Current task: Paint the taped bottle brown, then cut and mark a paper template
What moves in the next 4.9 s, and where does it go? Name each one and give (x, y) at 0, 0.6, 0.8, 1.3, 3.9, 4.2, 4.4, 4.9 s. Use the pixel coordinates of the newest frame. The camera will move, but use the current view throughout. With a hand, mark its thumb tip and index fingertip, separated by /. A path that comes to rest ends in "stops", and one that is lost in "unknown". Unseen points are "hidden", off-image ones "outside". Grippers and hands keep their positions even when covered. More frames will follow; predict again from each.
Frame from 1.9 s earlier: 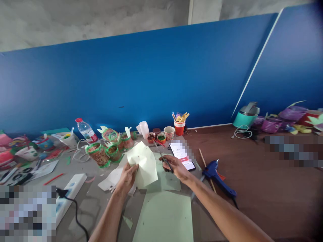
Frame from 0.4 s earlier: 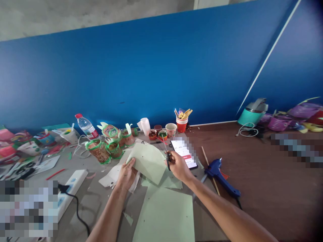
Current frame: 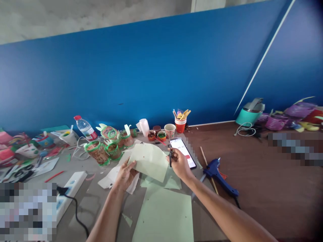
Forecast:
pale green paper piece: (149, 161) (153, 161) (151, 158) (134, 147) (156, 199) (153, 198) (154, 200) (155, 194)
black-handled scissors: (170, 154) (173, 151) (171, 152) (168, 156) (165, 164) stops
left hand: (136, 160)/(136, 153) (140, 164)/(142, 163) (139, 161)/(140, 160) (127, 156)/(124, 152) (151, 185)/(156, 174) stops

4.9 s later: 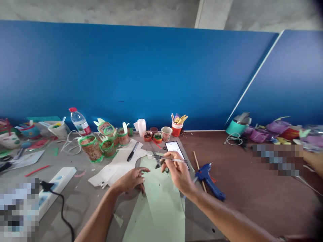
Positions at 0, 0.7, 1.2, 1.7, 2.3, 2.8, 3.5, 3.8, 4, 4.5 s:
pale green paper piece: (152, 193) (153, 187) (156, 186) (161, 178) (166, 181) stops
clear pen with black grip: (167, 158) (160, 194) (162, 199) (171, 178) (175, 174) (174, 174) (176, 171) (170, 181) (173, 174) (168, 180)
right hand: (166, 159)/(163, 157) (163, 208)/(151, 200) (162, 215)/(156, 203) (169, 187)/(161, 174) (171, 174)/(167, 167) (174, 179)/(167, 173) (173, 178)/(166, 167) (169, 190)/(161, 178) (170, 183)/(164, 172) (167, 191)/(159, 181)

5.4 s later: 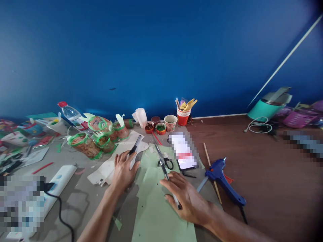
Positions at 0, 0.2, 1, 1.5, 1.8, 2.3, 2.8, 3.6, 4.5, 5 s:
clear pen with black grip: (170, 184) (170, 184) (170, 185) (170, 185) (170, 183) (169, 185) (169, 185) (178, 176) (176, 184) (167, 189)
black-capped marker: (135, 145) (144, 148) (154, 148) (154, 148) (154, 148) (154, 148) (154, 148) hidden hidden hidden
white cut paper sheet: (119, 157) (119, 157) (125, 160) (129, 160) (133, 162) (131, 164) (131, 164) (138, 163) (149, 167) (149, 169)
left hand: (138, 161)/(136, 153) (143, 165)/(143, 153) (132, 161)/(126, 154) (127, 161)/(122, 154) (127, 158)/(124, 152) (120, 153)/(120, 153) (126, 159)/(125, 160) (130, 162)/(132, 154) (145, 169)/(143, 160) (141, 169)/(141, 165)
right hand: (170, 195)/(159, 185) (169, 195)/(159, 185) (169, 196)/(159, 185) (169, 195)/(159, 185) (170, 194)/(160, 185) (169, 197)/(159, 187) (169, 196)/(160, 188) (174, 183)/(168, 168) (174, 190)/(165, 178) (169, 195)/(157, 189)

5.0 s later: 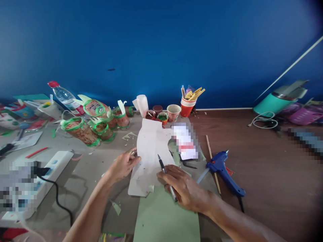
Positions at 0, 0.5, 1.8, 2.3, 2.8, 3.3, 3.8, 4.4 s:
clear pen with black grip: (167, 178) (175, 172) (181, 170) (178, 172) (177, 179) (177, 178) (177, 180) (176, 181)
left hand: (141, 158)/(141, 154) (151, 172)/(155, 164) (153, 180)/(154, 165) (151, 186)/(154, 162) (151, 188)/(156, 161) stops
right hand: (169, 184)/(157, 178) (173, 178)/(164, 163) (173, 170)/(170, 173) (171, 173)/(167, 174) (168, 181)/(165, 182) (169, 181)/(168, 185) (169, 182)/(166, 186) (168, 184)/(165, 187)

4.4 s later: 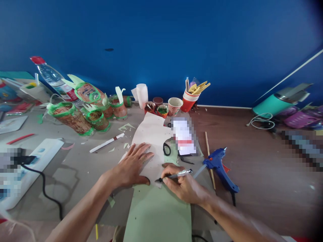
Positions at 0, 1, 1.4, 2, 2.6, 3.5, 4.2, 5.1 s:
clear pen with black grip: (174, 176) (175, 176) (177, 172) (174, 177) (175, 177) (174, 174) (173, 173) (176, 168)
right hand: (165, 179)/(162, 181) (167, 179)/(166, 183) (168, 176)/(166, 179) (166, 179)/(163, 182) (167, 180)/(165, 184) (167, 177)/(166, 181) (165, 177)/(163, 180) (167, 172)/(169, 176)

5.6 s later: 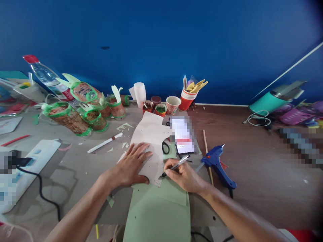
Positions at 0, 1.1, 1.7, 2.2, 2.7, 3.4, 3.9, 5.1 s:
clear pen with black grip: (174, 167) (174, 166) (174, 167) (174, 166) (174, 165) (173, 165) (179, 157) (175, 168)
right hand: (166, 172)/(167, 175) (166, 170)/(166, 174) (168, 171)/(170, 176) (167, 170)/(169, 174) (166, 169)/(168, 173) (164, 170)/(166, 174) (174, 156)/(169, 157) (169, 167)/(163, 157)

